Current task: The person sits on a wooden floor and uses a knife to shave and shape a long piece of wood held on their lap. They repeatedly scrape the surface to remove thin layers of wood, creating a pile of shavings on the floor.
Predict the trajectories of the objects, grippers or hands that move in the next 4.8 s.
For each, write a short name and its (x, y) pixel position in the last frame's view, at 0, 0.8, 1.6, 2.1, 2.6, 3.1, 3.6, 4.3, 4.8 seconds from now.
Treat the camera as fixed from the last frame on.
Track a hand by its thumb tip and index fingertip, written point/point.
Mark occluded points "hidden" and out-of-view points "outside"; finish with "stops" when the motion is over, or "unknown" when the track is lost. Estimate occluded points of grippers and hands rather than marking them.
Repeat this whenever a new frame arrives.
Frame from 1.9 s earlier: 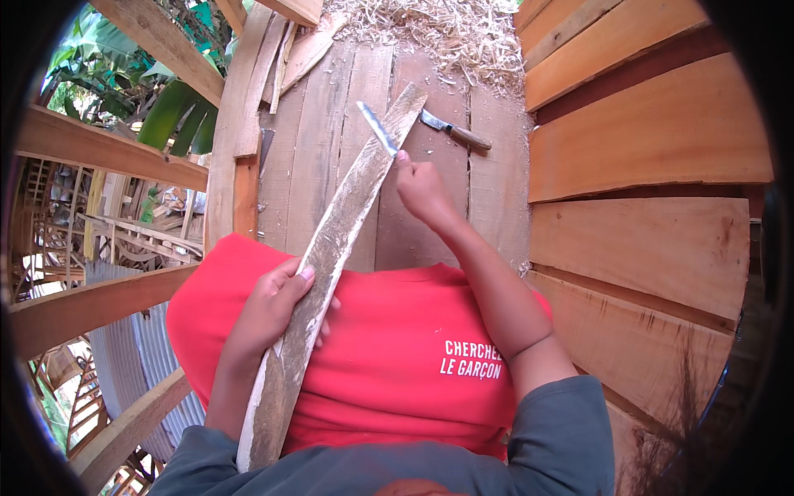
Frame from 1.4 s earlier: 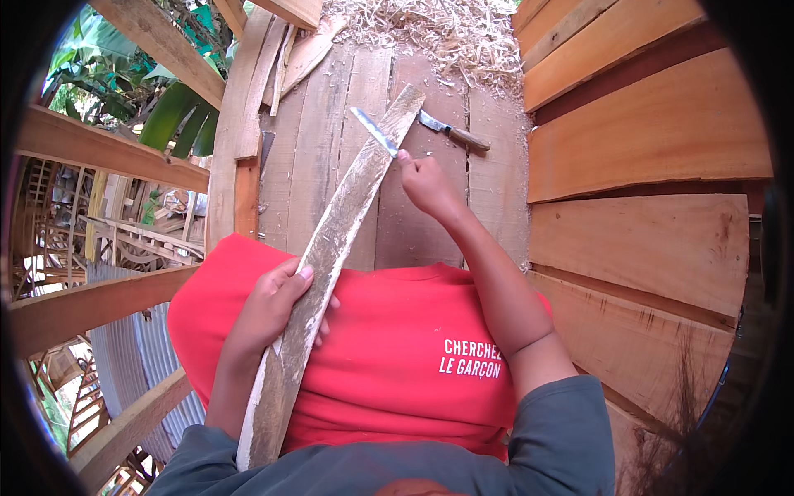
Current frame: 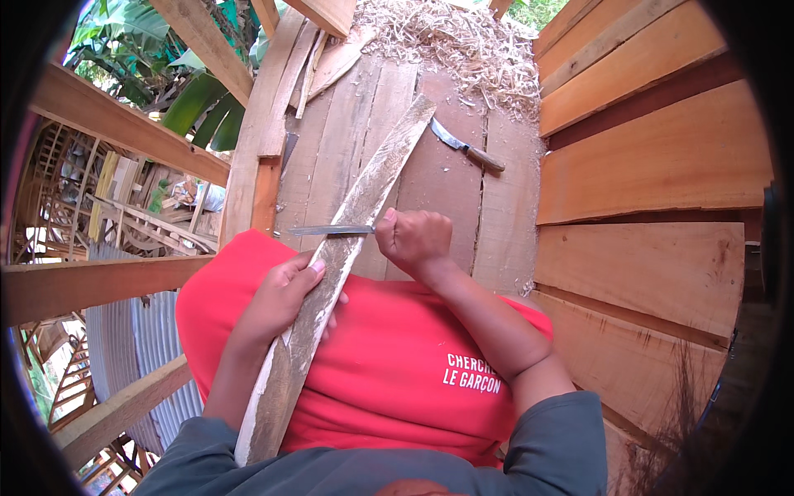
straight-bladed knife: (357, 229) (368, 209) (413, 170) (434, 154) (440, 148) (453, 144) (470, 118) (456, 102) (438, 94)
left hand: (322, 261)/(339, 269) (322, 271)/(340, 273) (324, 275)/(340, 280) (325, 275)/(342, 279) (325, 279)/(339, 280) (321, 281)/(343, 287) (318, 282)/(342, 285) (312, 285)/(338, 289) (301, 283)/(329, 287)
right hand: (397, 204)/(406, 228) (409, 184)/(416, 207) (432, 171)/(438, 193) (452, 159)/(454, 180) (451, 160)/(453, 181) (470, 142)/(473, 161) (478, 113)/(485, 133) (474, 98)/(478, 117) (455, 89)/(471, 110)

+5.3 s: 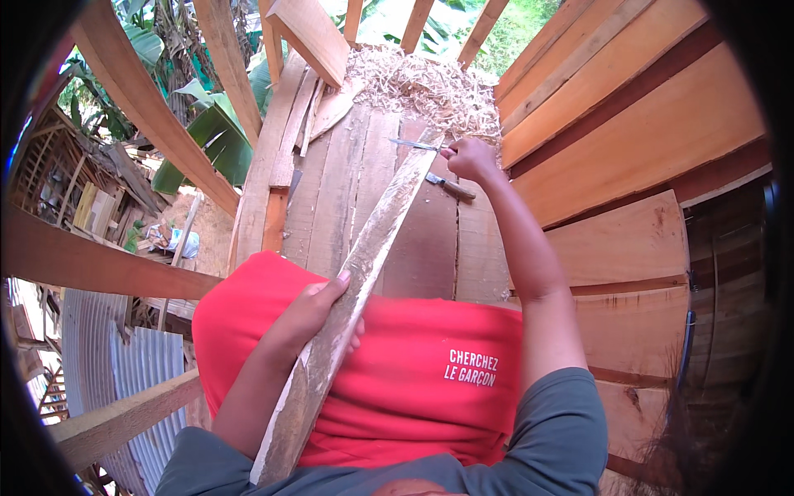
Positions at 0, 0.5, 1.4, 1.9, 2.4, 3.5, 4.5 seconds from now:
straight-bladed knife: (429, 148) (431, 155) (452, 129) (438, 145) (420, 136) (458, 121) (437, 146)
left hand: (347, 272)/(360, 306) (348, 279)/(358, 310) (350, 289)/(365, 319) (342, 283)/(358, 314) (327, 275)/(354, 302) (341, 284)/(363, 317) (324, 278)/(347, 310)
right hand: (445, 153)/(454, 157) (441, 162)/(450, 173) (473, 126)/(481, 139) (452, 145)/(465, 158) (446, 139)/(454, 162) (478, 119)/(483, 136) (449, 164)/(452, 172)

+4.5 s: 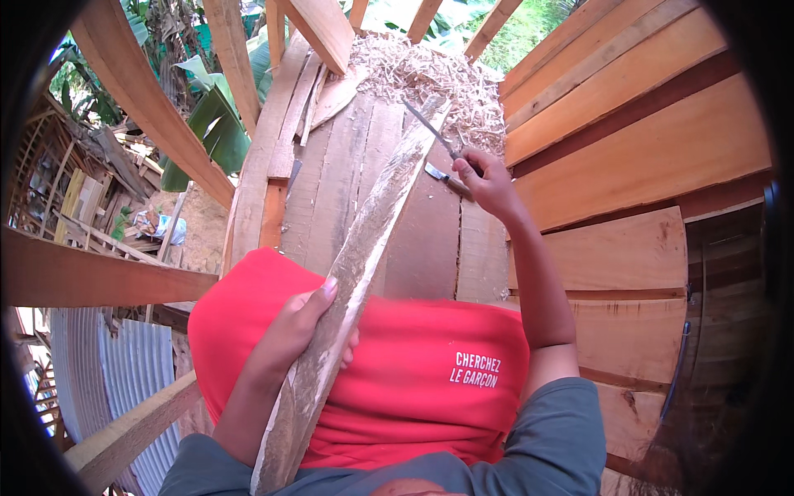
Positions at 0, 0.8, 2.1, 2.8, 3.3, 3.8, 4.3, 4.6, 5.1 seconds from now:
long tapered piece of wood: (347, 288) (333, 287) (340, 288) (336, 272) (337, 285) stops
straight-bladed knife: (444, 141) (379, 215) (407, 179) (352, 242) (368, 219) (377, 211) (364, 226) stops
left hand: (330, 280)/(353, 313) (319, 273)/(342, 300) (328, 275)/(347, 302) (317, 267)/(340, 289) (325, 273)/(345, 296) (317, 265)/(339, 288) stops
right hand: (456, 161)/(457, 169) (399, 226)/(411, 233) (411, 204)/(417, 217) (375, 248)/(390, 251) (391, 225)/(402, 237) (392, 218)/(407, 231) (381, 229)/(399, 235) stops

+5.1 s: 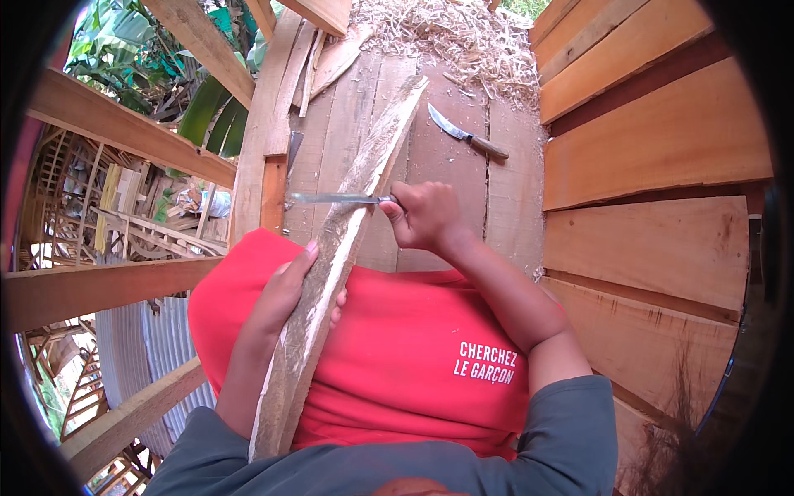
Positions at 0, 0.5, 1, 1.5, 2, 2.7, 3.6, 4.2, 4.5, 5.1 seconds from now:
long tapered piece of wood: (330, 260) (324, 258) (323, 259) (323, 260) (315, 252) (324, 247) (329, 243) (323, 243) (309, 236) (316, 237)
straight-bladed knife: (363, 200) (358, 189) (355, 193) (351, 198) (342, 212) (343, 202) (350, 198) (372, 174) (339, 196) (341, 216)
left hand: (312, 246)/(340, 266) (309, 240)/(337, 262) (310, 239)/(339, 261) (308, 242)/(337, 263) (293, 241)/(326, 268) (299, 232)/(331, 264) (300, 240)/(332, 268) (298, 235)/(333, 263) (289, 234)/(323, 259) (294, 237)/(327, 260)
right hand: (380, 202)/(406, 210) (368, 214)/(395, 224) (373, 206)/(399, 213) (371, 205)/(396, 217) (360, 220)/(391, 228) (361, 212)/(391, 220) (376, 200)/(402, 212) (390, 181)/(414, 193) (361, 214)/(392, 220) (360, 217)/(392, 218)

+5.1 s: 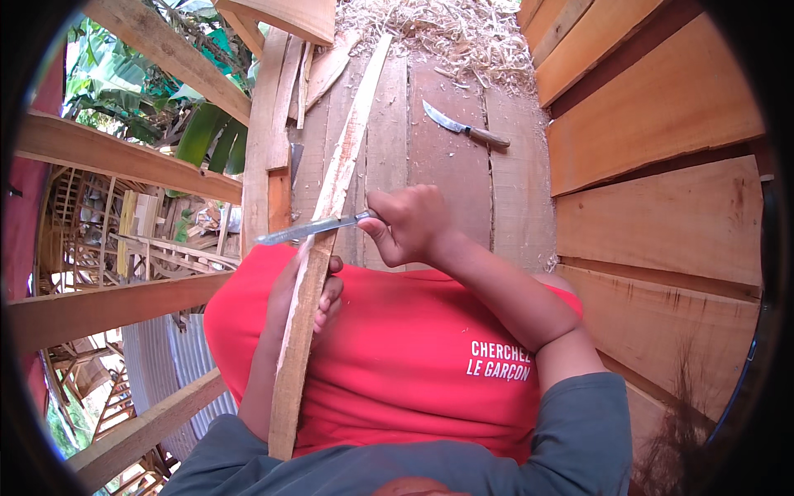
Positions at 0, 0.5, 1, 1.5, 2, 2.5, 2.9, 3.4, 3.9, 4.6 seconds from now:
long tapered piece of wood: (318, 246) (323, 248) (338, 254) (342, 251) (345, 254) (342, 254) (343, 253) (333, 252) (345, 254) (333, 253)
straight-bladed knife: (339, 223) (332, 223) (403, 126) (378, 172) (362, 228) (358, 220) (358, 221) (349, 213) (383, 165) (349, 216)
left hand: (297, 247)/(329, 267) (299, 239)/(340, 265) (315, 240)/(352, 267) (319, 243)/(354, 271) (321, 242)/(357, 268) (324, 241)/(357, 267) (321, 241)/(358, 268) (312, 236)/(349, 263) (325, 244)/(358, 269) (315, 243)/(351, 266)
right hand: (357, 222)/(390, 220) (353, 218)/(388, 215) (427, 146)/(438, 165) (398, 184)/(396, 201) (388, 196)/(403, 221) (387, 192)/(400, 220) (390, 192)/(403, 222) (387, 196)/(394, 227) (403, 171)/(420, 200) (380, 205)/(395, 233)

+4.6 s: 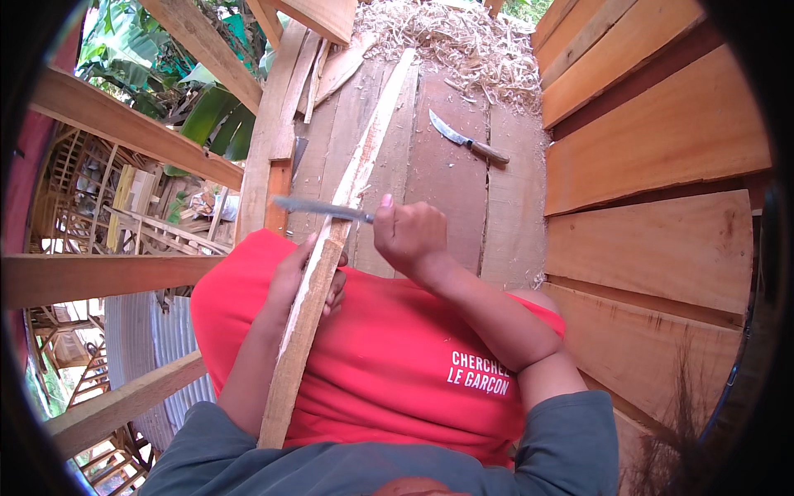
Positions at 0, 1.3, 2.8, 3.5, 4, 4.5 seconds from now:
long tapered piece of wood: (328, 248) (342, 249) (344, 251) (346, 253) (347, 250) (348, 257)
straight-bladed knife: (347, 213) (353, 221) (406, 138) (394, 146) (402, 140) (410, 140)
left hand: (311, 236)/(344, 263) (320, 237)/(351, 268) (328, 250)/(354, 271) (328, 254)/(354, 273) (329, 251)/(354, 282) (324, 246)/(353, 272)
right hand: (379, 206)/(391, 236) (396, 197)/(404, 228) (420, 149)/(430, 188) (413, 153)/(422, 192) (417, 147)/(427, 189) (415, 154)/(424, 196)

